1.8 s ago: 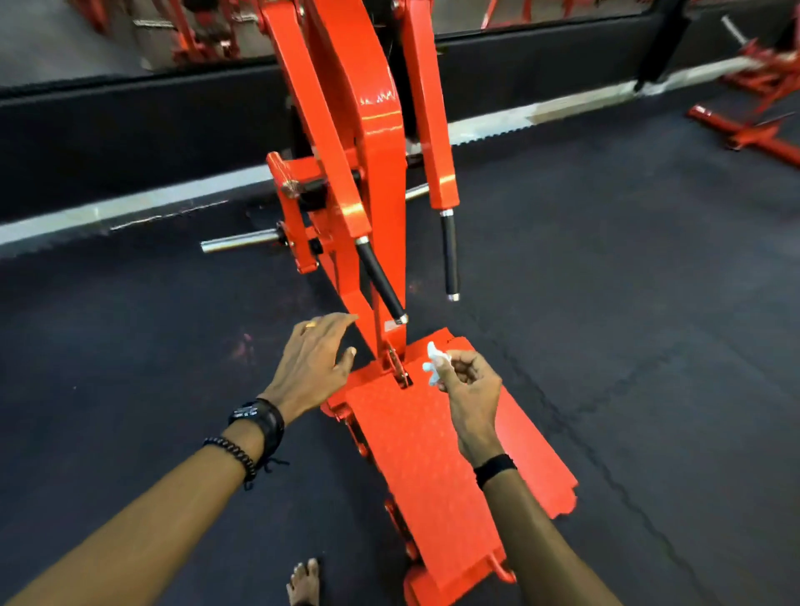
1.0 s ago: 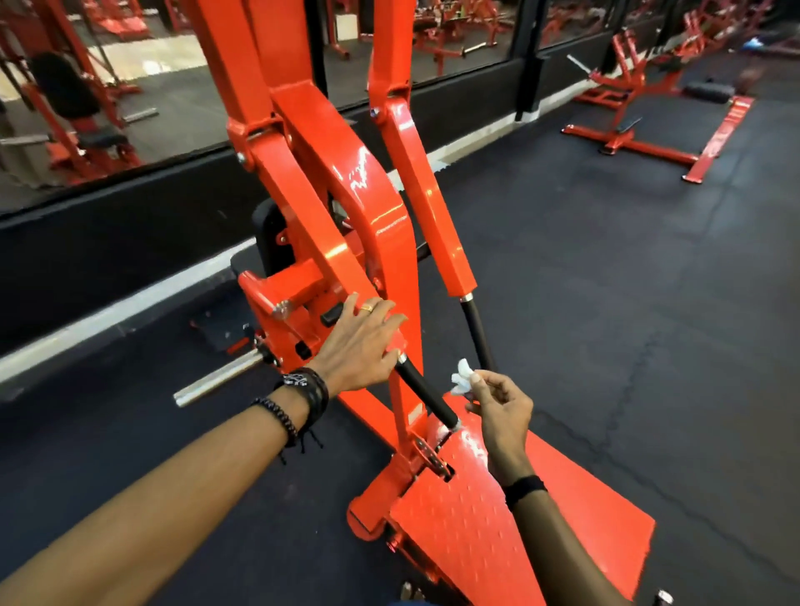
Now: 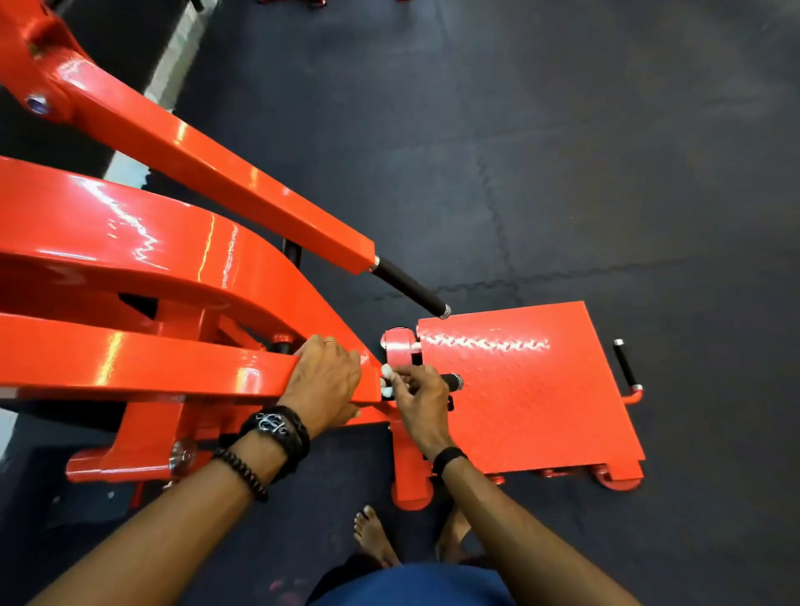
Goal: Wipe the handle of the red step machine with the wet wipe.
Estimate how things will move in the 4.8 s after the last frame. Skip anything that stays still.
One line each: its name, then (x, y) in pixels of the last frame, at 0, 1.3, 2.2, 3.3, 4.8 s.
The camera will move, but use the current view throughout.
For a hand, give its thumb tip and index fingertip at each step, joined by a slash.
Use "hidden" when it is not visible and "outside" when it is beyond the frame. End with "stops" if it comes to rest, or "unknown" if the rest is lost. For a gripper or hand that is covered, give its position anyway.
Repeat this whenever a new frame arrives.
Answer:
white wet wipe: (388, 380) (376, 382) (446, 375) (424, 375) (459, 376)
left hand: (364, 406)/(344, 365) (359, 422)/(345, 384) (366, 415)/(348, 381) (369, 415)/(348, 382) (378, 407)/(351, 377)
right hand: (396, 376)/(396, 374) (380, 372)/(376, 381) (453, 380)/(449, 379) (428, 396)/(434, 388) (455, 375)/(459, 371)

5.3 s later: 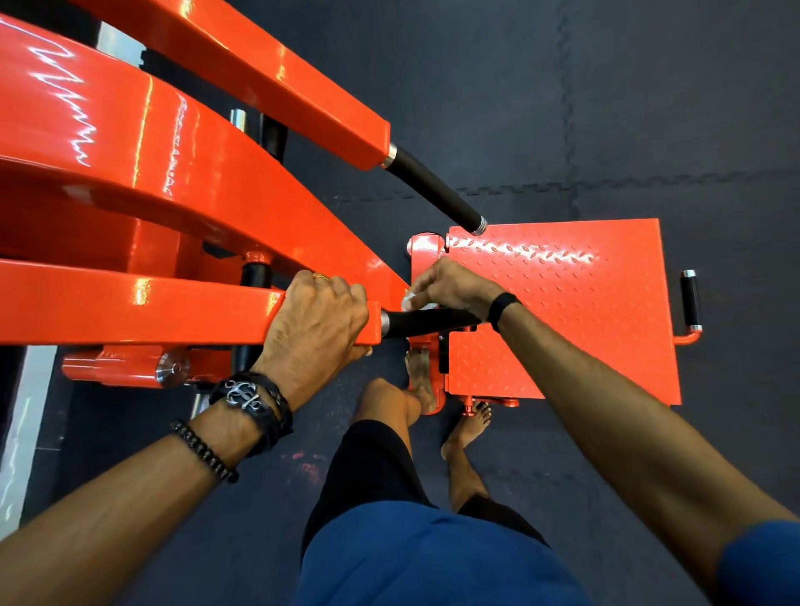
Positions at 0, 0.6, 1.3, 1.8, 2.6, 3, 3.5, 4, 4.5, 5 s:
white wet wipe: (411, 301) (406, 305) (496, 313) (736, 461) outside outside outside outside outside outside
left hand: (371, 348)/(342, 310) (371, 346)/(346, 310) (376, 340)/(360, 296) (616, 490)/(569, 390) outside outside outside outside outside outside
right hand: (417, 308)/(417, 308) (402, 307)/(405, 310) (501, 314)/(496, 313) (758, 441)/(749, 451) outside outside outside outside outside outside

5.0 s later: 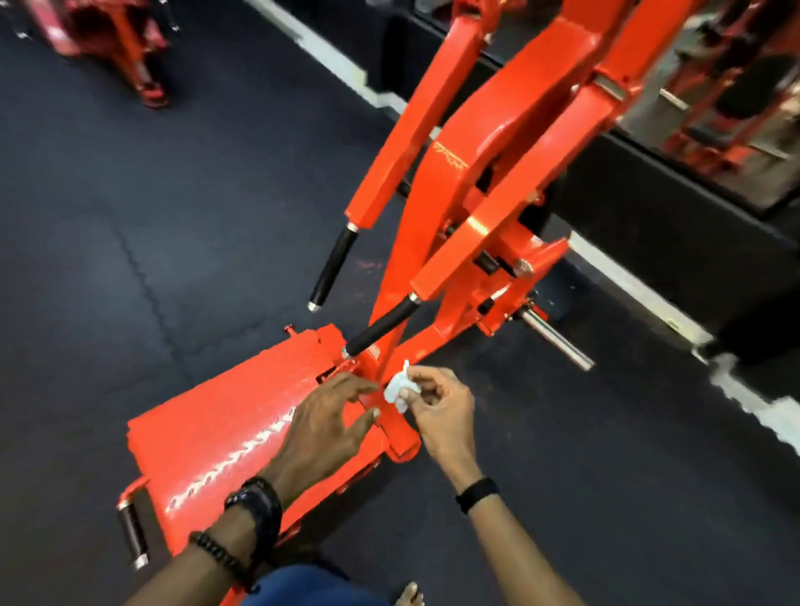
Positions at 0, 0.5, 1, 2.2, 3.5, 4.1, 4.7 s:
white wet wipe: (400, 389) (407, 326) (405, 303) (447, 357) (418, 345) (350, 351) (380, 315)
red lever arm with black grip: (488, 222) (488, 222) (488, 222) (500, 238) (492, 267) (476, 249) (468, 247)
left hand: (377, 411)/(377, 393) (357, 325)/(357, 312) (354, 329)/(348, 318) (494, 281)/(482, 281) (491, 289)/(493, 232) (471, 271)/(486, 217) (464, 264)/(478, 211)
right hand: (405, 394)/(406, 373) (414, 332)/(412, 321) (412, 305)/(407, 295) (451, 366)/(452, 351) (420, 354)/(430, 344) (369, 354)/(367, 351) (394, 328)/(393, 321)

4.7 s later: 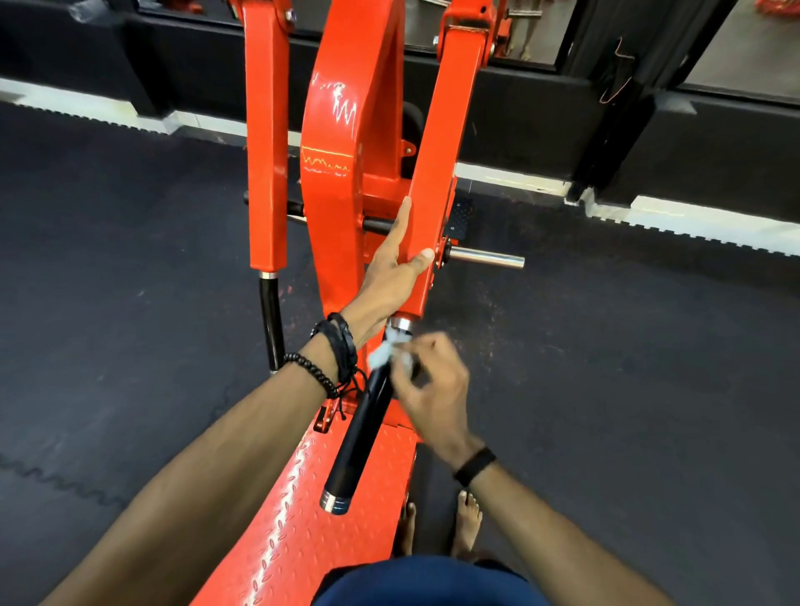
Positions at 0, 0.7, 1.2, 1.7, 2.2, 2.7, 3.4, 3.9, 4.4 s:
white wet wipe: (388, 349) (365, 412) (411, 364) (409, 403) (390, 419) (356, 437) (393, 380) (372, 452) (358, 449)
red lever arm with black grip: (424, 237) (427, 232) (436, 232) (436, 229) (433, 228) (434, 229) (443, 233) stops
left hand: (430, 254)/(409, 200) (432, 257)/(412, 201) (440, 255)/(415, 200) (441, 254)/(416, 198) (441, 255)/(413, 201) (443, 257)/(416, 202) (451, 258)/(424, 204) (453, 261)/(426, 206) (456, 263)/(429, 210)
right hand: (408, 351)/(403, 347) (372, 414)/(371, 416) (414, 400)/(409, 395) (406, 407)/(400, 410) (386, 447)/(368, 430) (386, 473)/(362, 451) (387, 353)/(376, 363) (352, 456)/(360, 442) (369, 468)/(376, 442)

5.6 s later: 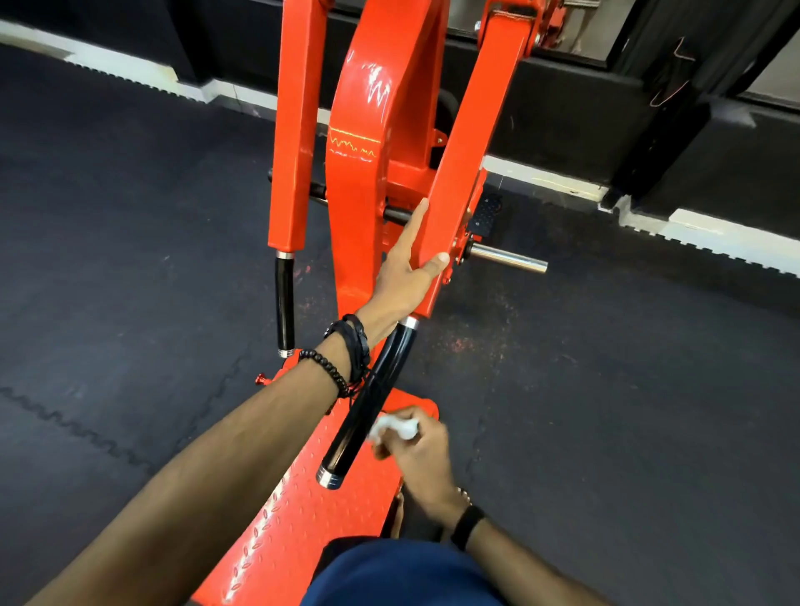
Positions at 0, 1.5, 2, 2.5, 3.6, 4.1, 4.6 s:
white wet wipe: (395, 427) (566, 230) (612, 166) (639, 127) (792, 94) (782, 75) (695, 95)
red lever arm with black grip: (440, 227) (419, 201) (419, 201) (419, 201) (419, 201) (419, 201) hidden
left hand: (440, 260)/(423, 205) (500, 262)/(479, 223) (587, 203)/(564, 175) (622, 165)/(597, 141) outside/(792, 84) (776, 110)/(759, 99) (674, 139)/(661, 132)
right hand: (392, 416)/(395, 417) (561, 233)/(560, 227) (619, 168)/(612, 169) (639, 130)/(643, 132) (789, 106)/outside (784, 79)/(785, 68) (699, 96)/(696, 90)

